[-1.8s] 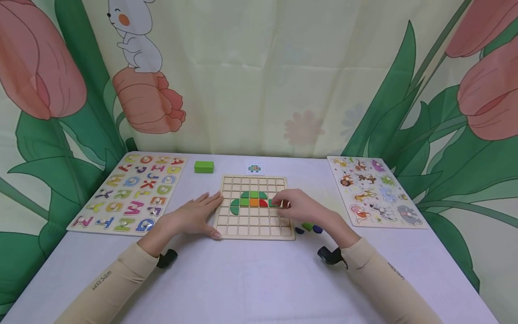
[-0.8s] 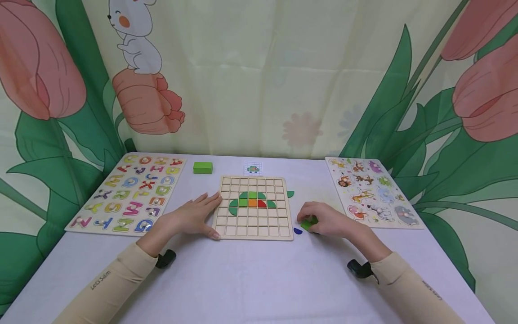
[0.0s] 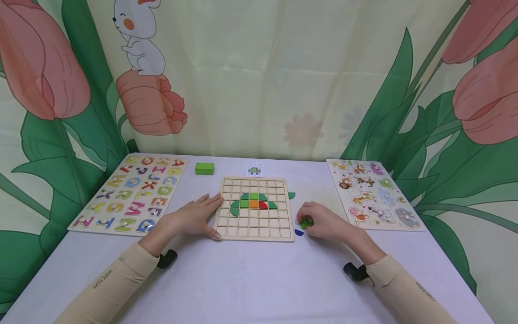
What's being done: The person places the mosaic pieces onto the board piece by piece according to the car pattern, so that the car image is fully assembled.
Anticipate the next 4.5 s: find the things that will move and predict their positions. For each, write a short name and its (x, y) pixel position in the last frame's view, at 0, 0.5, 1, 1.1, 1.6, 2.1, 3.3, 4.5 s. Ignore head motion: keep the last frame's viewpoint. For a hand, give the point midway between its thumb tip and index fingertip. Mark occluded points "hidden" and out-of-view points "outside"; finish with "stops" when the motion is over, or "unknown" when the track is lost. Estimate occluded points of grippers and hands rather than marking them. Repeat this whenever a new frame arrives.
light green square tile: (304, 223) (298, 222) (284, 217) (280, 216) (264, 217) (252, 214) (244, 212) (244, 212)
right hand: (305, 228) (297, 227) (284, 222) (281, 222) (265, 222) (254, 218) (246, 214) (286, 217)

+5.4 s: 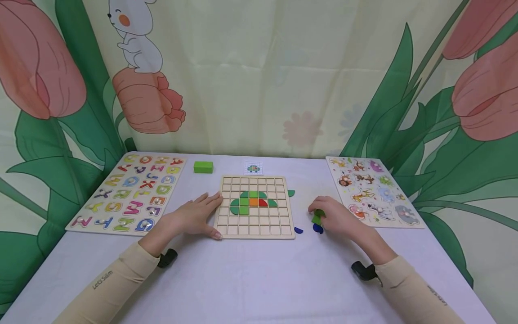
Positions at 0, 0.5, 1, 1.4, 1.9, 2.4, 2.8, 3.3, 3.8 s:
light green square tile: (318, 213) (320, 214) (318, 216) (313, 214) (300, 212) (276, 211) (262, 213) (254, 210) (253, 210)
right hand: (318, 216) (322, 216) (317, 219) (314, 218) (300, 216) (276, 216) (262, 218) (256, 215) (254, 213)

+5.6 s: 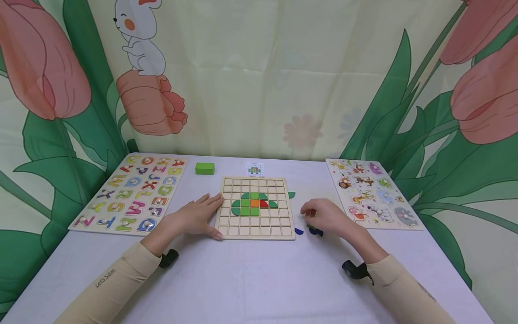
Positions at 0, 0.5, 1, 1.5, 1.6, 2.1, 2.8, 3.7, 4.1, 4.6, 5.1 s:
light green square tile: hidden (311, 223) (311, 221) (307, 221) (307, 221) (302, 219) (284, 213) (266, 212) stops
right hand: (307, 218) (312, 224) (311, 224) (306, 223) (306, 223) (302, 223) (286, 217) (265, 214) (264, 213) (264, 212) (287, 195)

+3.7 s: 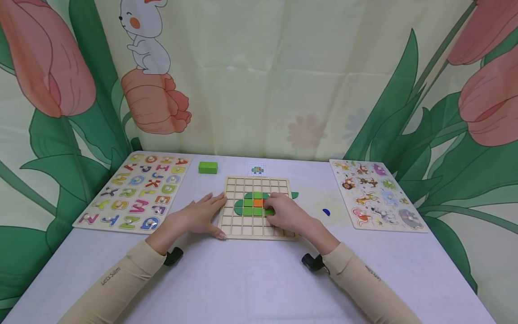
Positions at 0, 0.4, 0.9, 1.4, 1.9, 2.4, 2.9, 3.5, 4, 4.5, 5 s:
dark green quarter-circle tile: (295, 194) (295, 194) (295, 194) (293, 193) (295, 193) (297, 197) (299, 199) (293, 205) (282, 209) (279, 212) (277, 211)
right hand: (268, 214) (267, 213) (267, 212) (290, 196) (295, 197) (300, 202) (302, 206) (293, 211) (283, 214) (281, 214) (278, 215)

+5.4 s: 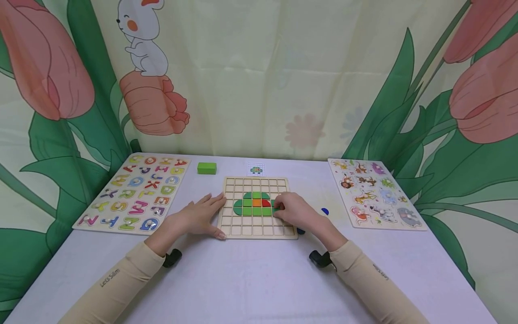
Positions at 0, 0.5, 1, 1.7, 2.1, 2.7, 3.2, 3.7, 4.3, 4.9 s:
blue semicircle tile: (301, 231) (301, 231) (300, 230) (300, 231) (297, 228) (274, 224) (267, 222) stops
right hand: (276, 214) (293, 217) (303, 233) (302, 236) (300, 233) (277, 228) (268, 225) (268, 224) (279, 220) (309, 220)

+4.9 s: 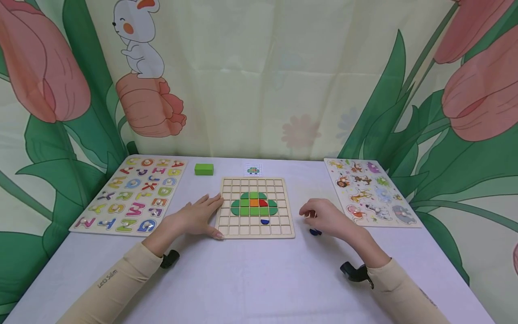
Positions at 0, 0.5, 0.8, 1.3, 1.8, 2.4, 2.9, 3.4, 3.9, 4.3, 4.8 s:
blue semicircle tile: (318, 231) (317, 229) (318, 228) (319, 229) (312, 226) (292, 218) (271, 216) (264, 218) stops
right hand: (306, 219) (318, 230) (320, 229) (322, 233) (317, 229) (295, 222) (274, 219) (265, 219) (266, 221) (267, 220) (287, 218)

